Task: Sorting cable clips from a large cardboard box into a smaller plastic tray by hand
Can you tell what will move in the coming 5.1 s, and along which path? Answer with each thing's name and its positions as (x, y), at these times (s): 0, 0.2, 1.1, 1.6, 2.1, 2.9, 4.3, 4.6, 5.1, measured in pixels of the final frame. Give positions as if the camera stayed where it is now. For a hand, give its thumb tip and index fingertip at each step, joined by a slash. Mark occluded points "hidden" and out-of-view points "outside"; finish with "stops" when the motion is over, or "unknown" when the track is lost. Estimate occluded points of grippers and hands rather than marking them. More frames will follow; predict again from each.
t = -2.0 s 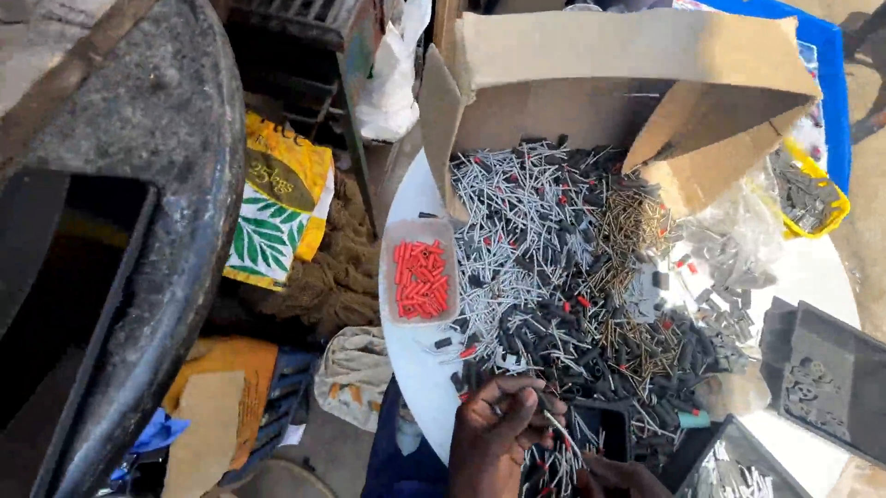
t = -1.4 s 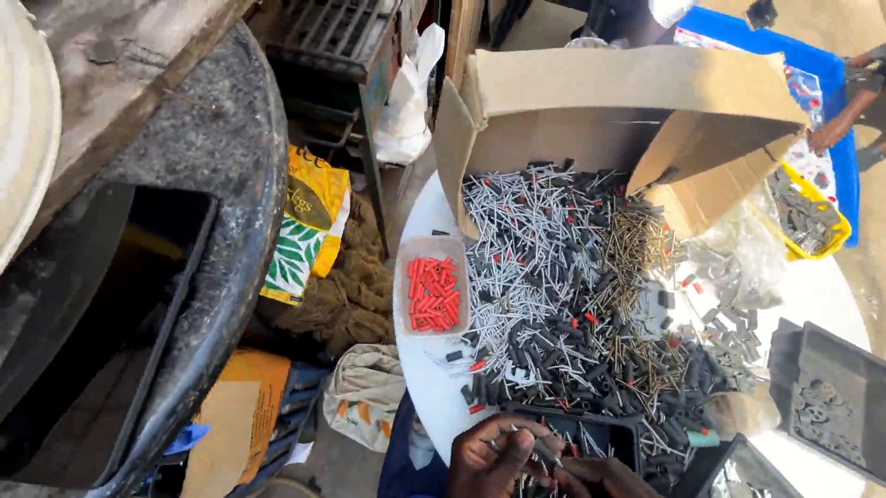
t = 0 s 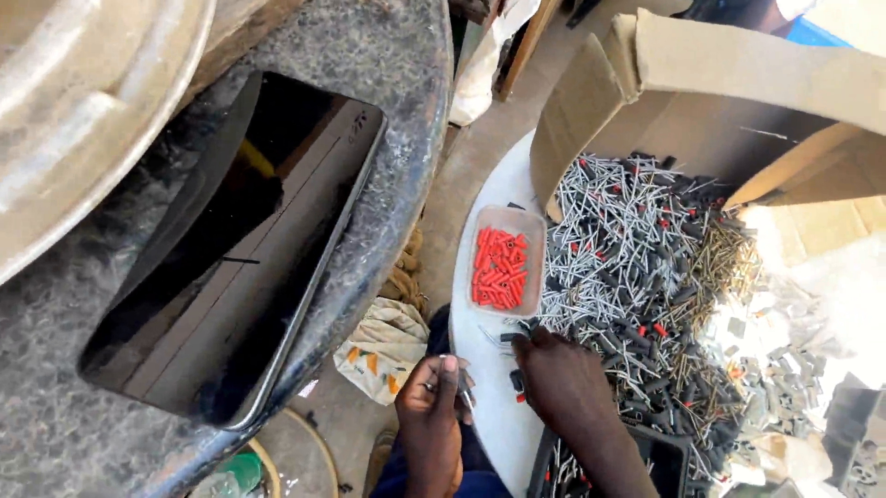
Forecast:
bunch of black cable clips with nails: (462, 387) (479, 391) (590, 443) (596, 467) (471, 408) (502, 403) (511, 400) (546, 405) (553, 429)
left hand: (449, 357)/(466, 369) (467, 364)/(482, 373) (576, 406)/(578, 421) (598, 450)/(586, 445) (469, 395)/(466, 401) (495, 386)/(496, 397) (504, 384)/(502, 392) (540, 388)/(536, 397) (548, 411)/(538, 416)
right hand: (527, 360)/(531, 356) (561, 375)/(565, 369) (624, 483)/(626, 474) (608, 478)/(608, 471) (515, 369)/(514, 361) (598, 431)/(596, 434) (615, 310)/(623, 316) (600, 466)/(597, 467) (585, 460)/(591, 455)

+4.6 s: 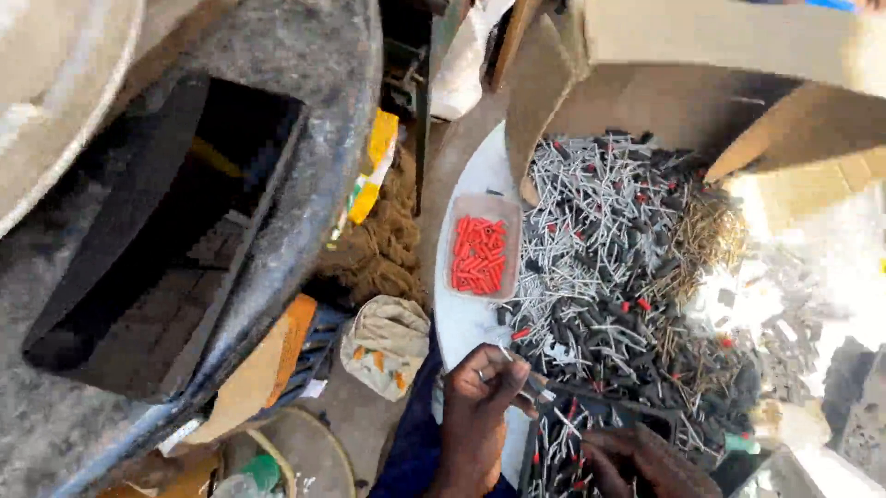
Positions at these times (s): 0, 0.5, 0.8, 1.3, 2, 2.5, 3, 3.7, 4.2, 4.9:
bunch of black cable clips with nails: (532, 380) (540, 404) (530, 402) (515, 397) (506, 386) (546, 403) (545, 412) (543, 414) (559, 423) hidden
left hand: (524, 365)/(522, 374) (534, 387)/(527, 393) (527, 397)/(521, 394) (514, 394)/(511, 399) (496, 368)/(488, 377) (538, 386)/(532, 393) (543, 397)/(533, 402) (546, 410)/(537, 410) (554, 414)/(549, 415) (541, 485)/(554, 440)
right hand: (584, 436)/(580, 437) (571, 431)/(576, 426) (555, 425)/(561, 428) (530, 409)/(536, 406) (604, 348)/(604, 349) (576, 437)/(566, 432) (568, 431)/(559, 450) (556, 454)/(562, 444) (561, 459)/(569, 436) outside

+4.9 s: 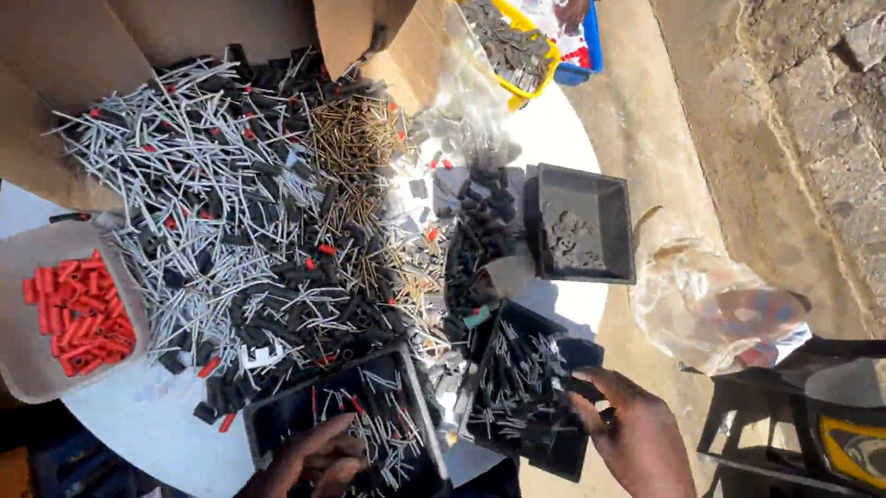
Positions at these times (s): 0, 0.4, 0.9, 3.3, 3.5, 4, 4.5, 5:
bunch of black cable clips with nails: hidden hidden hidden (398, 362) (415, 355) (338, 375) (358, 398) (354, 399)
left hand: (347, 476)/(347, 420) (259, 469)/(261, 422) (218, 466)/(222, 439) (298, 328)/(300, 332) (304, 320)/(296, 303) (310, 362)/(318, 334) (342, 406)/(348, 356) (307, 395)/(334, 378)
right hand: (571, 400)/(578, 374) (626, 342)/(622, 335) (408, 313)/(405, 299) (410, 393)/(401, 370) (422, 373)/(421, 358) (381, 400)/(365, 402) (367, 417)/(372, 396) (410, 408)/(422, 407)

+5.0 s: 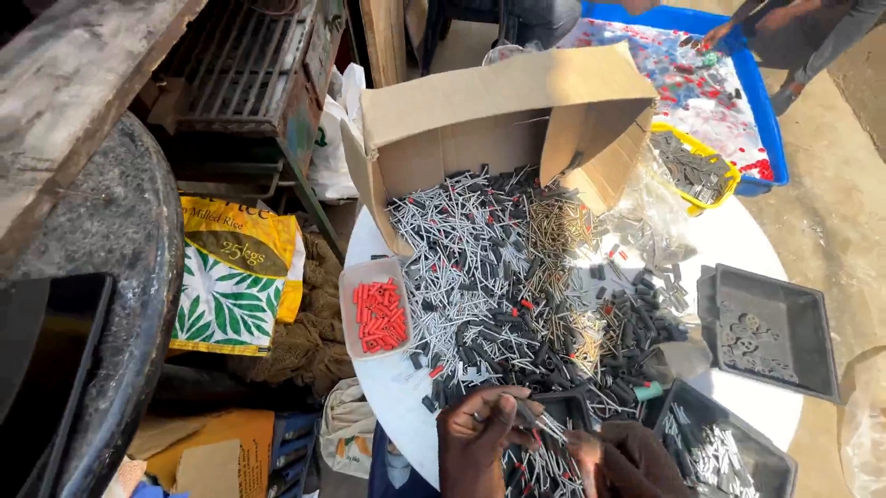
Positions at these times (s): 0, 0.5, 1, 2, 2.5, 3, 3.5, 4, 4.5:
bunch of black cable clips with nails: (537, 418) (528, 422) (534, 428) hidden hidden (492, 427) (445, 423) (426, 417) (411, 418)
right hand: (581, 442)/(589, 448) (564, 446)/(557, 447) (556, 447)/(565, 461) unknown

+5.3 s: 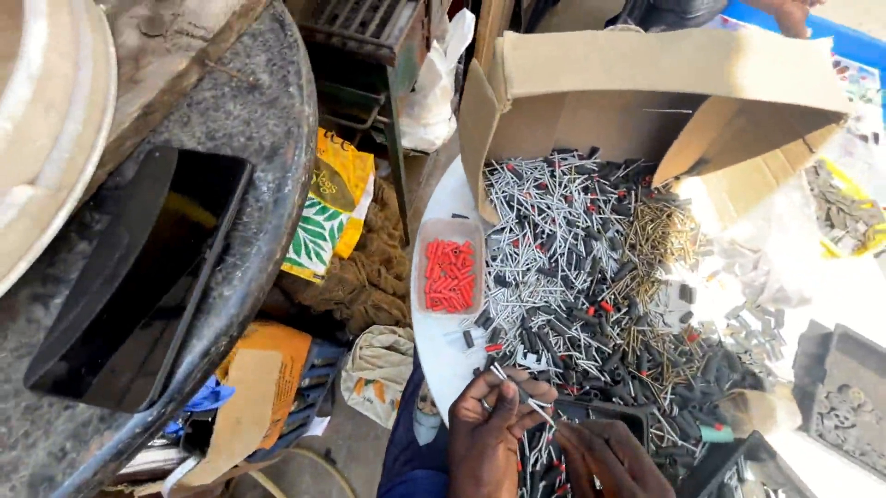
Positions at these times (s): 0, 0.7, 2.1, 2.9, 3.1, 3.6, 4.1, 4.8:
bunch of black cable clips with nails: (521, 391) (531, 403) (485, 390) (552, 414) (555, 421) (570, 435) (560, 434) (561, 437)
left hand: (512, 383)/(522, 381) (535, 406)/(544, 401) (475, 381)/(492, 379) (544, 400)/(556, 403) (555, 410)/(563, 412) (567, 425)/(577, 430) (557, 420)/(567, 425) (548, 414)/(568, 429)
right hand: (561, 439)/(556, 422) (540, 424)/(540, 423) (549, 318)/(544, 294) (593, 466)/(584, 458) (592, 459)/(584, 457) (612, 479)/outside (599, 481)/(612, 493) (588, 469)/(584, 467)

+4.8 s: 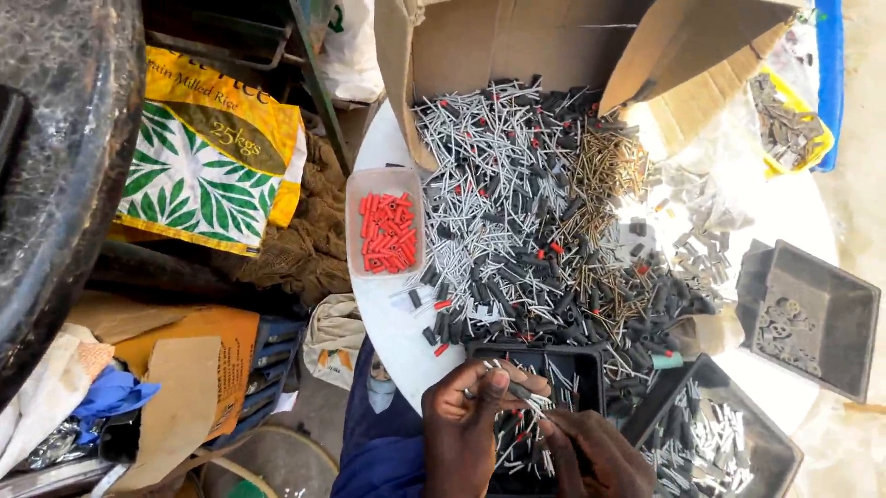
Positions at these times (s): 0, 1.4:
bunch of black cable clips with nails: (518, 390) (508, 418)
left hand: (502, 369)/(525, 381) (474, 416)/(483, 414)
right hand: (547, 418)/(543, 416) (568, 434)/(547, 412)

